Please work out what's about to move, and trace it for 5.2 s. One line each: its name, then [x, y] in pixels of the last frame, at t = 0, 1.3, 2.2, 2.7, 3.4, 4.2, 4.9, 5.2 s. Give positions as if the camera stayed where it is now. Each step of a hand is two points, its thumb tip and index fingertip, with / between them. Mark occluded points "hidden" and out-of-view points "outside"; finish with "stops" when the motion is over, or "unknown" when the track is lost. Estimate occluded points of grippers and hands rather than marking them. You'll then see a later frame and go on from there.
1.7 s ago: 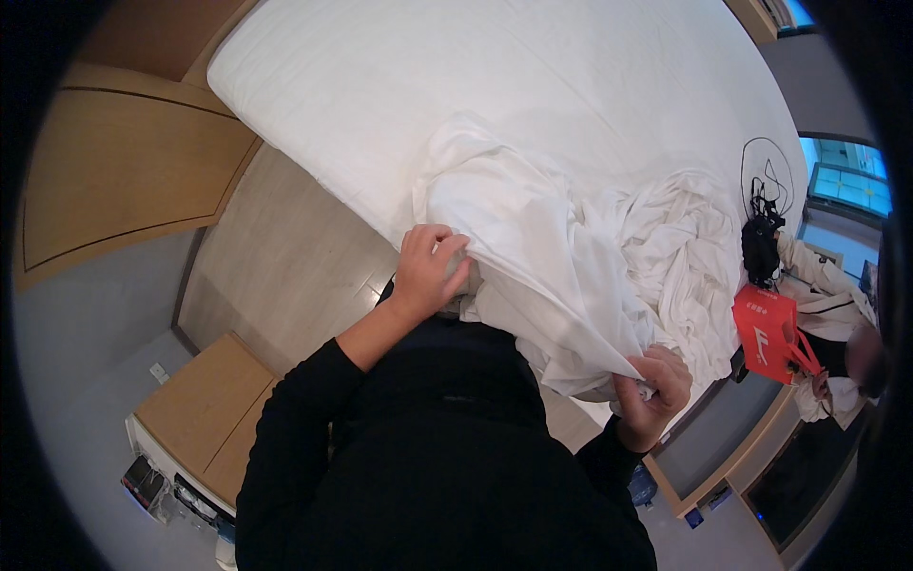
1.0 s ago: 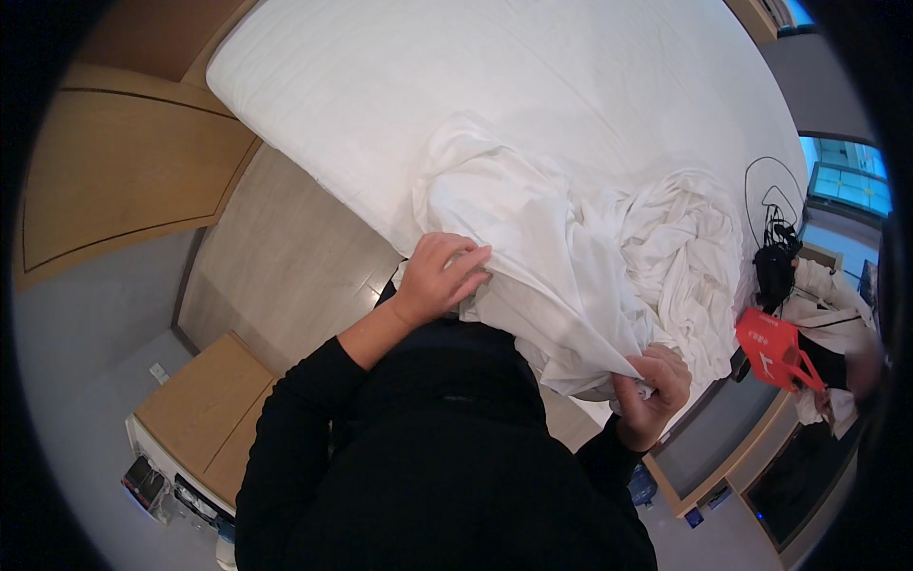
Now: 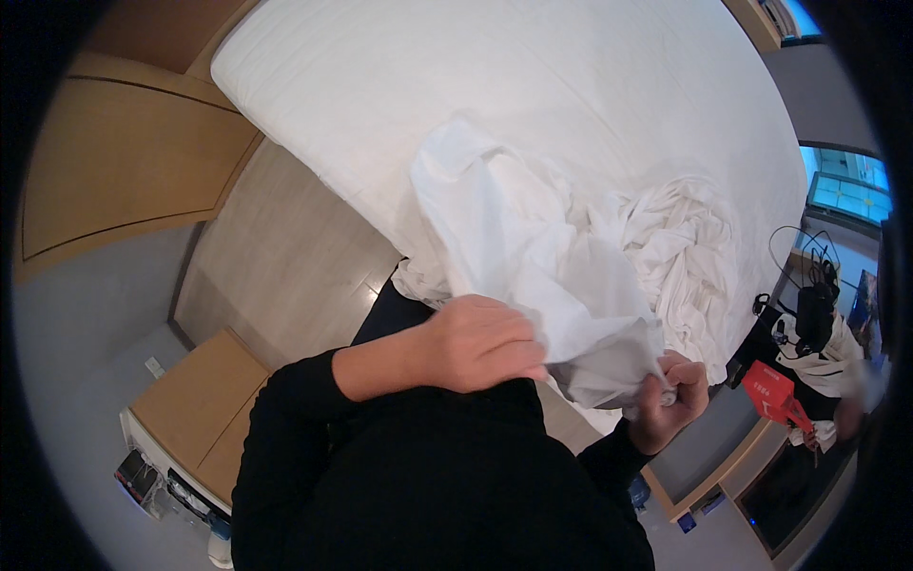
white bed sheet: [528, 264] [542, 280] [548, 305] [547, 311] [535, 302] [524, 299] [526, 295] [525, 289]
left hand: [538, 377]/[526, 354] [446, 229]/[463, 215] [516, 310]/[519, 297] [487, 342]/[475, 309] [466, 274]/[471, 256] [396, 212]/[394, 207] [541, 400]/[539, 394] [537, 400]/[543, 394]
right hand: [648, 373]/[662, 383] [666, 384]/[673, 386] [607, 413]/[619, 398] [636, 403]/[646, 389] [630, 408]/[642, 391] [636, 389]/[644, 383] [524, 394]/[542, 345] [519, 384]/[524, 348]

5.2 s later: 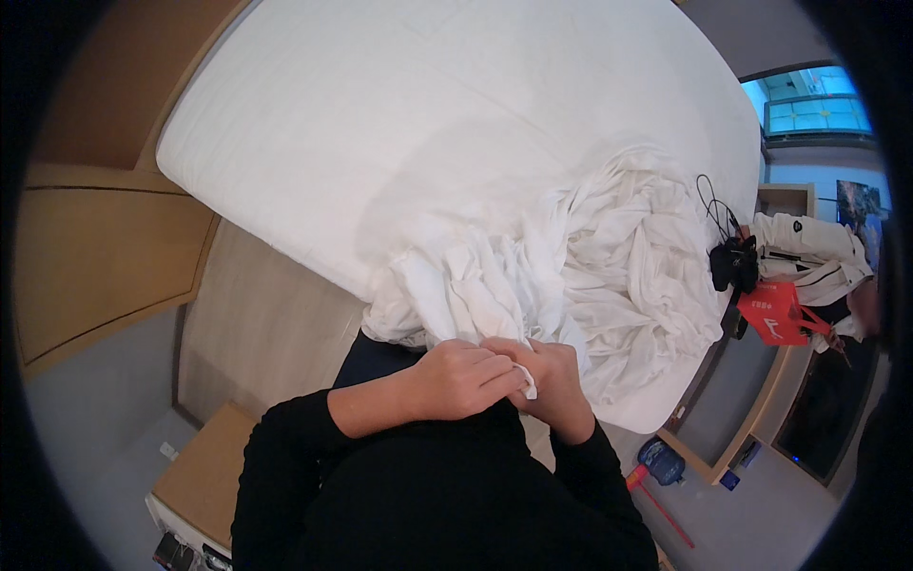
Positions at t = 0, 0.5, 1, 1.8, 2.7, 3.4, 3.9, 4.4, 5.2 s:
white bed sheet: [474, 290] [495, 290] [510, 300] [598, 163] [490, 186] [500, 212] [496, 202] [503, 206] [467, 209]
left hand: [509, 386]/[512, 379] [422, 302]/[432, 286] [439, 328]/[429, 267] [442, 8]/outside [421, 243]/[418, 235] [391, 291]/[388, 283] [441, 392]/[448, 380] [390, 336]/[383, 330] [376, 395]/[353, 383]
right hand: [494, 378]/[487, 343] [561, 379]/[565, 358] [604, 414]/[615, 399] [741, 429]/[754, 418] [541, 338]/[524, 316] [539, 371]/[540, 358] [521, 274]/[510, 262] [607, 300]/[611, 290] [488, 286]/[485, 267]

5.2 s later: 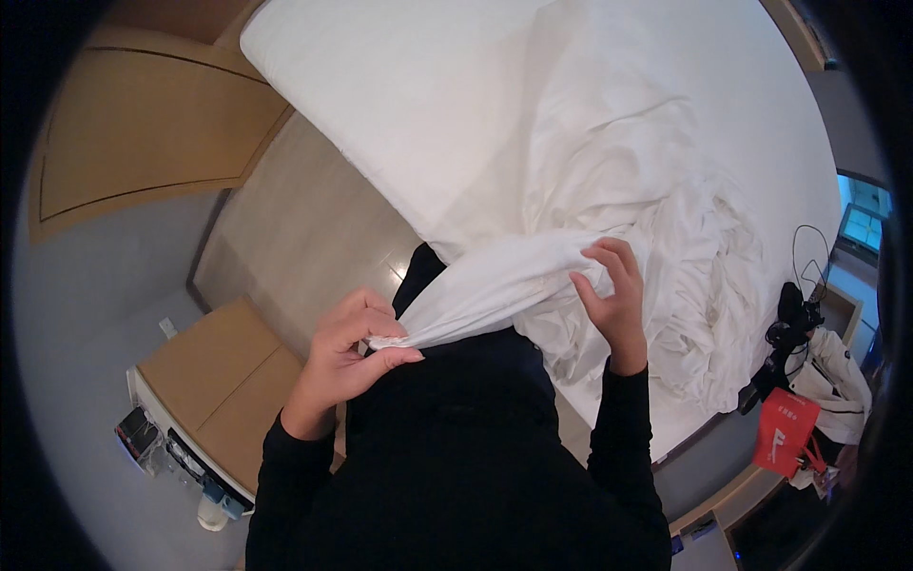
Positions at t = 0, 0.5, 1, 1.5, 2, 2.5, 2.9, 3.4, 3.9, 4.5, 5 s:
white bed sheet: [592, 193] [581, 201] [589, 205] [590, 204] [619, 230] [626, 216] [619, 219] [648, 238] [633, 232] [621, 236] [627, 236]
left hand: [422, 363]/[401, 342] [405, 334]/[399, 325] [420, 359]/[410, 349] [428, 368]/[409, 347] [430, 308]/[424, 296] [546, 333]/[550, 319] [537, 320]/[543, 308] [456, 278]/[466, 274] [469, 329]/[469, 324] [467, 330]/[464, 325] [463, 326]/[459, 323]
right hand: [573, 278]/[579, 259] [581, 304]/[589, 295] [550, 306]/[542, 295] [614, 284]/[612, 276] [698, 395]/[703, 382] [577, 326]/[580, 308] [656, 298]/[672, 274] [677, 414]/[685, 406] [581, 319]/[591, 310] [607, 321]/[611, 315] [607, 334]/[614, 324]

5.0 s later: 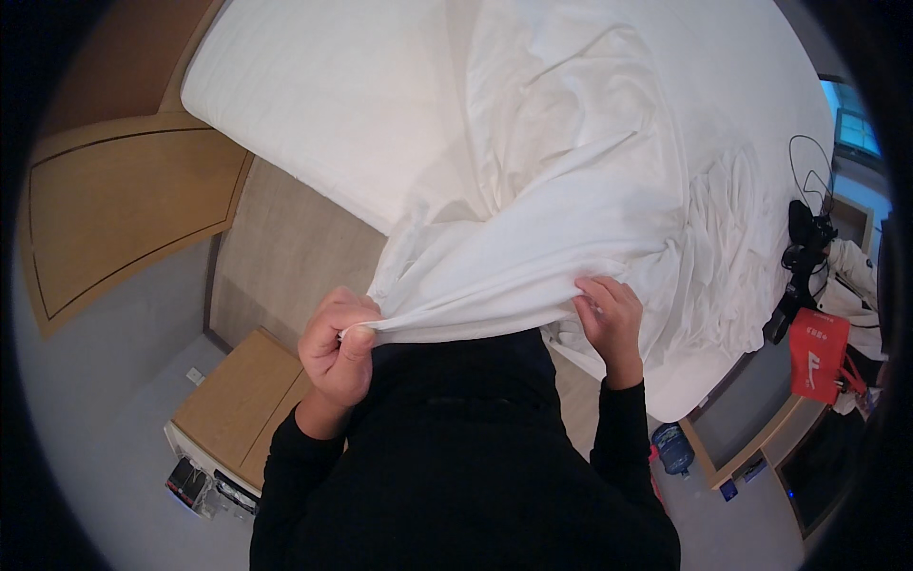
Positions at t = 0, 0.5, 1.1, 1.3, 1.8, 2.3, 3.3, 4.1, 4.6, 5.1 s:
left hand: [366, 332]/[374, 328] [390, 375]/[392, 360] [422, 390]/[399, 360] [421, 391]/[399, 363] [419, 366]/[395, 340] [423, 357]/[418, 340] [419, 365]/[396, 352] [424, 377]/[399, 360] [427, 382]/[404, 365] [412, 364]/[393, 349]
right hand: [579, 299]/[582, 287] [588, 281]/[588, 274] [565, 289]/[560, 280] [566, 286]/[564, 276] [593, 287]/[599, 283] [532, 307]/[526, 297] [533, 296]/[534, 286] [520, 308]/[522, 297] [510, 321]/[511, 308] [566, 302]/[566, 297]

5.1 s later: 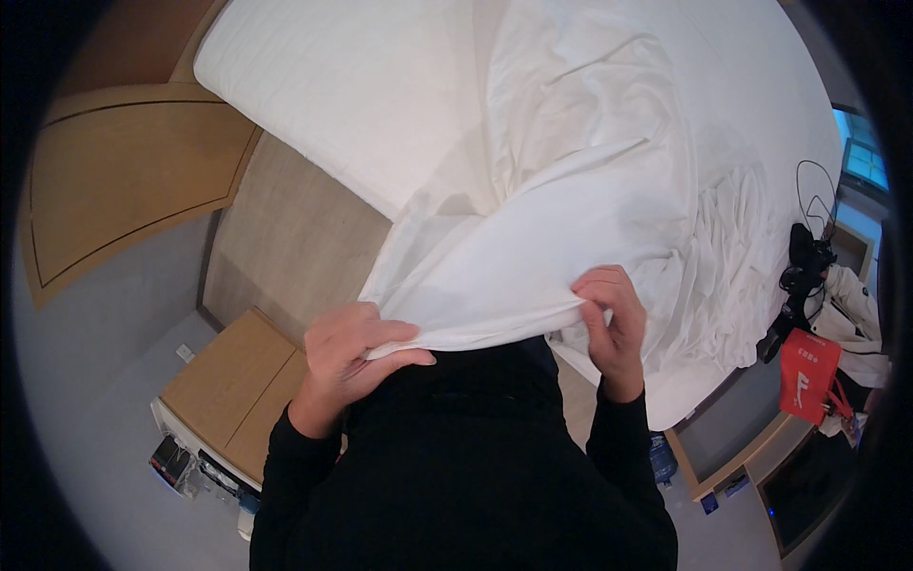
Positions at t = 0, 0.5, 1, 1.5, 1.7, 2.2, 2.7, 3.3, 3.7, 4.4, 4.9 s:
white bed sheet: [571, 197] [571, 203] [570, 202] [572, 195] [572, 195] [578, 202] [582, 204] [590, 196] stops
left hand: [424, 351]/[406, 334] [445, 353]/[437, 327] [462, 344]/[458, 330] [442, 349]/[454, 346] [443, 347]/[453, 343] [448, 360]/[454, 353] [468, 342]/[457, 310] [497, 333]/[502, 322] [477, 340]/[480, 331] [452, 345]/[455, 338] [442, 349]/[447, 338]
right hand: [580, 300]/[581, 295] [622, 311]/[626, 307] [606, 297]/[604, 299] [538, 319]/[543, 306] [542, 332]/[547, 323] [548, 324]/[551, 308] [633, 333]/[641, 325] [563, 317]/[566, 305] [585, 320]/[606, 310] [596, 342]/[601, 331] [603, 323]/[602, 310]

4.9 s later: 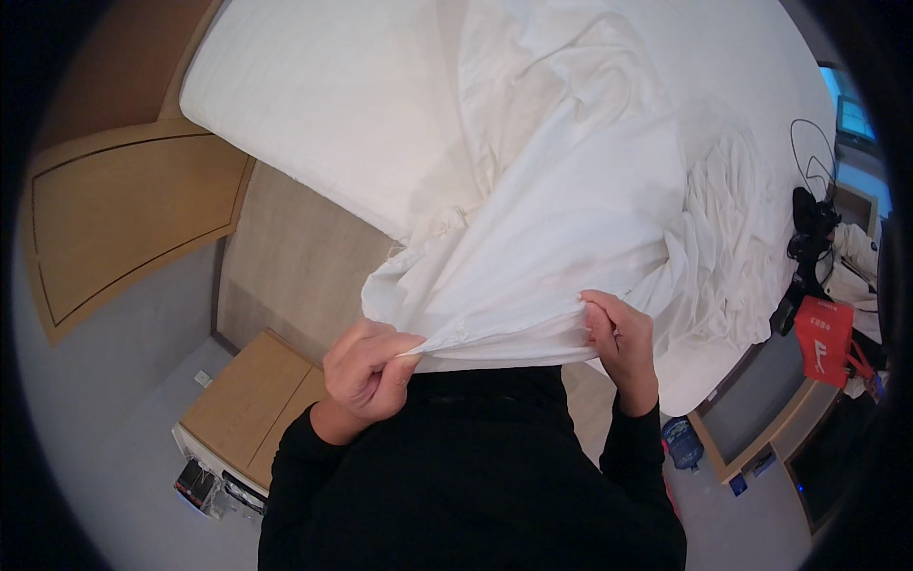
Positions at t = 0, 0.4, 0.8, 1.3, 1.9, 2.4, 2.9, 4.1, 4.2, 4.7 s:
left hand: [413, 345]/[415, 334] [412, 344]/[413, 335] [405, 342]/[406, 330] [410, 340]/[410, 330] [410, 339]/[409, 330] [398, 284]/[396, 270] [495, 306]/[500, 290] [431, 307]/[423, 300] [431, 321]/[422, 315] [440, 339]/[426, 329]
right hand: [589, 309]/[586, 295] [589, 310]/[590, 297] [593, 312]/[595, 303] [579, 323]/[584, 313] [600, 297]/[600, 287] [610, 332]/[623, 334] [563, 311]/[572, 308] [591, 329]/[596, 320] [590, 306]/[596, 297] [578, 311]/[580, 295]

